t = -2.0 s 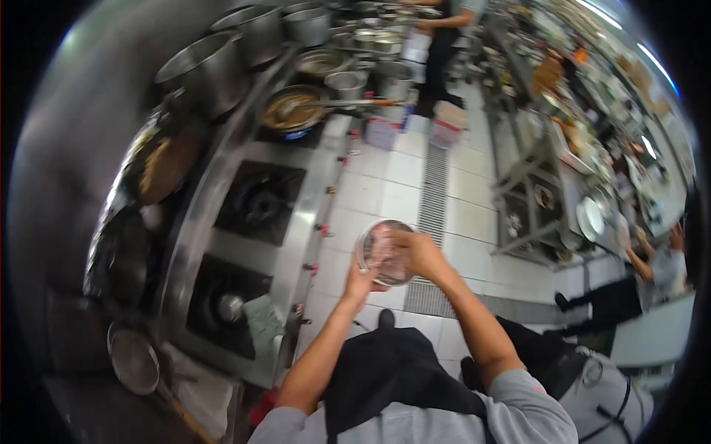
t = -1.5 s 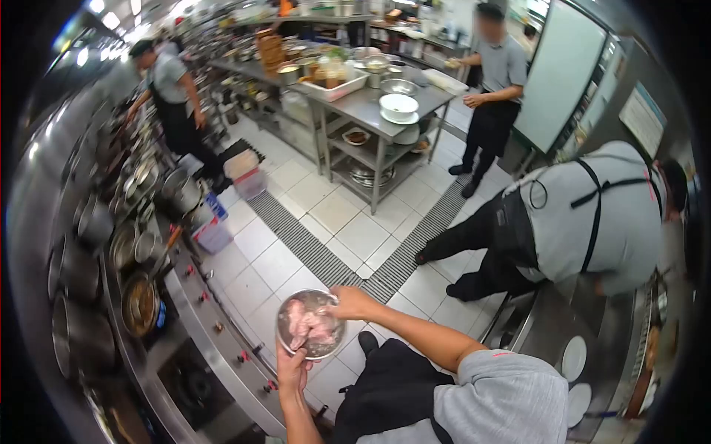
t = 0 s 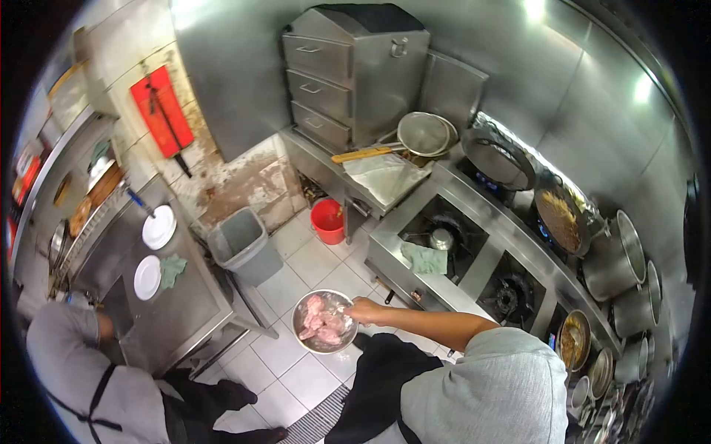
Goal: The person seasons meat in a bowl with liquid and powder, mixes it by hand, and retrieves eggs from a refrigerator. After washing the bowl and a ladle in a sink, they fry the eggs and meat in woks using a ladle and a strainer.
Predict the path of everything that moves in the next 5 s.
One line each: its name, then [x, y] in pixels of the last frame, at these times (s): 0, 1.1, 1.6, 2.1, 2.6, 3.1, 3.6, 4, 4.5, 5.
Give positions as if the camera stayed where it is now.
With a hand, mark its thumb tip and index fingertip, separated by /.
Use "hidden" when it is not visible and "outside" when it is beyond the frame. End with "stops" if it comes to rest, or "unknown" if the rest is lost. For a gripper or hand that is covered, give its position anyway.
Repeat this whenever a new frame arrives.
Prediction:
steel bowl of raw meat: hidden [467, 273] [445, 298] [452, 269] [451, 277] [448, 281] [446, 284] [444, 284] [449, 299] [457, 304]
mesh strainer with metal handle: [422, 133] [422, 133] [422, 133] [422, 133] [422, 133] [417, 138] [421, 124] [424, 118] [427, 115] [421, 144]
peeled boiled egg: hidden [409, 140] [426, 126] [425, 128] [420, 136] [417, 133] [421, 121] [441, 120] [434, 138] [434, 138]
peeled boiled egg: hidden hidden [426, 134] [425, 138] [426, 141] [419, 141] [422, 126] [449, 130] [435, 142] [435, 142]
peeled boiled egg: hidden hidden hidden hidden [431, 147] [424, 145] [429, 131] [438, 130] [432, 146] [432, 146]
peeled boiled egg: hidden hidden hidden hidden [420, 144] [417, 141] [424, 123] [439, 124] [445, 142] hidden

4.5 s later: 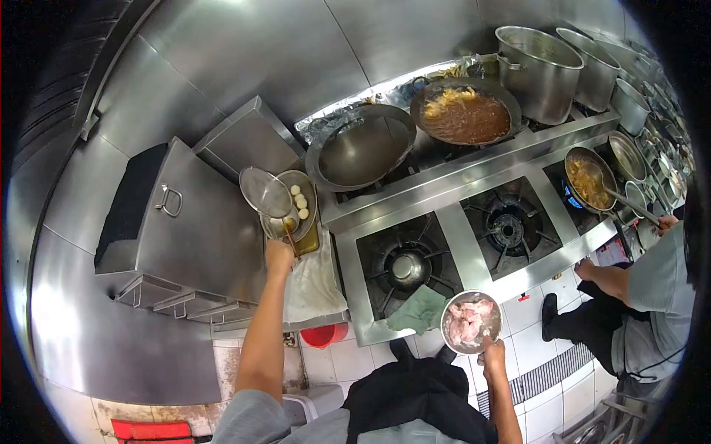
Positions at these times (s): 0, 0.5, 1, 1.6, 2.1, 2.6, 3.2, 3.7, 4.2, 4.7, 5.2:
steel bowl of raw meat: [471, 322] [482, 321] [492, 314] [474, 316] [449, 311] [417, 313] [411, 315] [411, 315] [413, 315] [403, 315] [405, 317]
mesh strainer with metal handle: [267, 193] [294, 232] [377, 237] [320, 251] [286, 227] [277, 230] [279, 232] [278, 227] [280, 223] [276, 223] [268, 223]
left hand: [285, 248]/[286, 250] [322, 328]/[319, 328] [377, 346]/[376, 337] [343, 355]/[340, 347] [283, 327]/[293, 317] [267, 318]/[276, 311] [286, 324]/[290, 320] [298, 310]/[301, 302] [303, 298]/[302, 292] [306, 299]/[301, 295] [282, 312]/[267, 308]
right hand: [486, 334]/[484, 340] [495, 334]/[493, 336] [504, 328]/[500, 332] [489, 328]/[486, 336] [461, 324]/[460, 328] [431, 324]/[430, 337] [425, 329]/[423, 335] [426, 328]/[424, 335] [429, 328]/[426, 335] [419, 325]/[418, 331] [422, 328]/[422, 334]

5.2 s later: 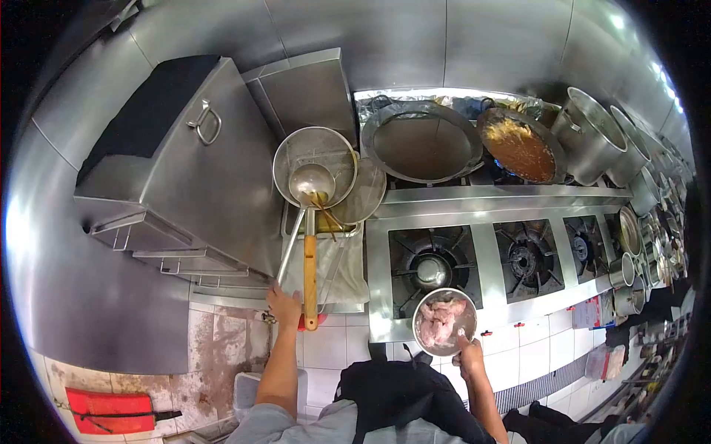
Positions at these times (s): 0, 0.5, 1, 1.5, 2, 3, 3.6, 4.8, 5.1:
steel bowl of raw meat: [444, 322] [442, 323] [442, 319] [440, 319] [433, 320] [426, 325] [428, 326] [466, 308] [467, 303]
large strainer with wooden handle: [314, 168] [314, 168] [314, 168] [316, 168] [308, 166] [312, 162] [342, 150] [409, 137] [418, 138]
long steel ladle: [311, 185] [320, 188] [338, 190] [326, 247] stops
peeled boiled egg: [329, 172] [329, 172] [329, 172] [329, 172] [315, 170] [329, 185] [333, 149] [403, 147] [413, 147]
peeled boiled egg: hidden hidden hidden hidden [317, 178] [340, 180] [348, 161] [415, 149] [424, 147]
peeled boiled egg: hidden hidden hidden hidden [317, 188] hidden hidden [307, 209] [307, 209]
peeled boiled egg: hidden hidden hidden hidden [308, 193] hidden hidden [304, 227] [304, 227]
left hand: [295, 290]/[277, 282] [291, 297]/[286, 290] [316, 295]/[306, 286] [316, 293]/[305, 281] [301, 291]/[290, 272] [287, 282]/[283, 266] [297, 265]/[300, 253] [372, 229]/[373, 222] [380, 202]/[385, 205]
right hand: [461, 335]/[458, 340] [459, 331]/[456, 342] [459, 327]/[455, 336] [457, 329]/[457, 335] [451, 329]/[450, 336] [446, 333]/[443, 339] [446, 337]/[444, 342] [478, 322]/[475, 328] [475, 317]/[471, 326]

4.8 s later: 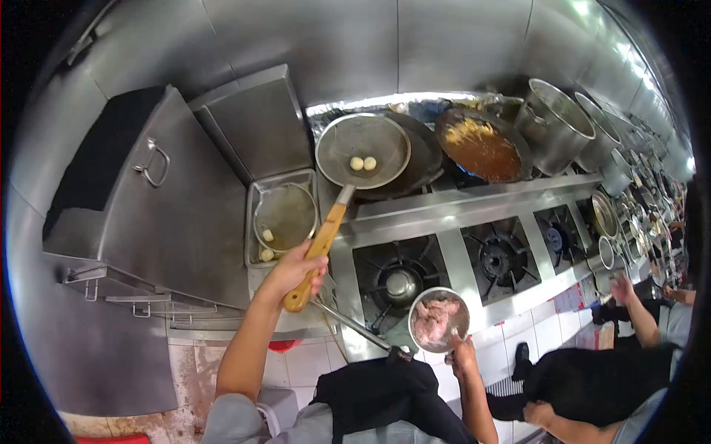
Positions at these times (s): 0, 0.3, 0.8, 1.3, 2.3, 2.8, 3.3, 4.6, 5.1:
steel bowl of raw meat: [439, 320] [439, 314] [462, 305] [455, 308] stops
large strainer with wooden handle: [362, 151] [373, 150] [379, 146] stops
long wooden chopstick: [298, 269] [298, 269] [321, 318] [287, 287] [234, 261] [252, 288] [268, 310] stops
peeled boiled egg: [357, 163] [369, 159] [374, 152] stops
peeled boiled egg: [370, 163] [380, 158] [385, 153] stops
left hand: [327, 259]/[328, 251] [333, 228]/[341, 229] [332, 350]/[317, 344] [309, 316]/[308, 316] [242, 270]/[236, 264] [262, 295]/[253, 290] [266, 249]/[258, 244] [273, 227]/[274, 219] [276, 231]/[277, 221]
right hand: [452, 333]/[450, 338] [449, 326]/[447, 336] [461, 320]/[459, 324] [458, 321]/[455, 326] [460, 326]/[456, 333] stops

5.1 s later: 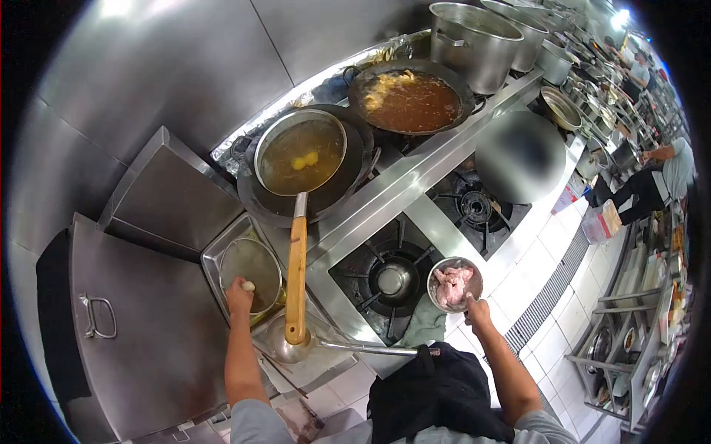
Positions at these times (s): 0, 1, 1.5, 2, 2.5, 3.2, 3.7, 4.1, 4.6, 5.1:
steel bowl of raw meat: [455, 284] [455, 284] [460, 279] [475, 286] [487, 306] [498, 311] [492, 308] [482, 311] [491, 308] [480, 267]
long steel ladle: [288, 339] [288, 339] [288, 339] [288, 339] [288, 339] [288, 335] [254, 333] [231, 272] stops
peeled boiled egg: [248, 285] [315, 114] [312, 146] stops
left hand: [247, 291]/[242, 282] [314, 115]/[319, 104] [310, 67]/[321, 58] [368, 321]/[382, 293] [390, 361]/[378, 363] [413, 350]/[401, 359] [373, 399]/[366, 401] [302, 344]/[285, 348] [386, 341]/[387, 333] [430, 334]/[422, 327]
right hand: [468, 293]/[467, 307] [473, 286]/[473, 297] [478, 282]/[478, 290] [491, 303]/[488, 317] [501, 314]/[500, 328] [513, 314]/[515, 322] [509, 313]/[511, 322] [499, 319]/[498, 331] [507, 318]/[503, 331] [500, 271]/[501, 283]

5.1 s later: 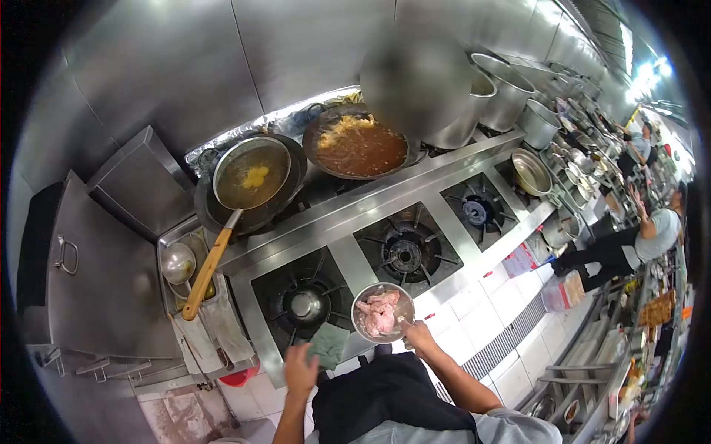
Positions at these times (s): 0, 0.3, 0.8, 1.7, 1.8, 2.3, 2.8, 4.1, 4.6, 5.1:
steel bowl of raw meat: [382, 312] [377, 303] [388, 290] [386, 298] [385, 298] [382, 294] [387, 292] [386, 295] stops
left hand: [312, 358]/[305, 349] [332, 345]/[325, 331] [379, 314]/[364, 286] [374, 315]/[362, 276] [374, 314]/[363, 274] [372, 313]/[363, 275] [378, 310]/[368, 272] [379, 317]/[366, 276] stops
right hand: [401, 321]/[402, 332] [397, 307]/[402, 319] [410, 305]/[420, 274] [379, 305]/[383, 273] [379, 303]/[382, 276] [381, 302]/[370, 274] [398, 290]/[392, 282] [386, 308]/[380, 281] [389, 300]/[378, 287] [382, 313]/[376, 295]

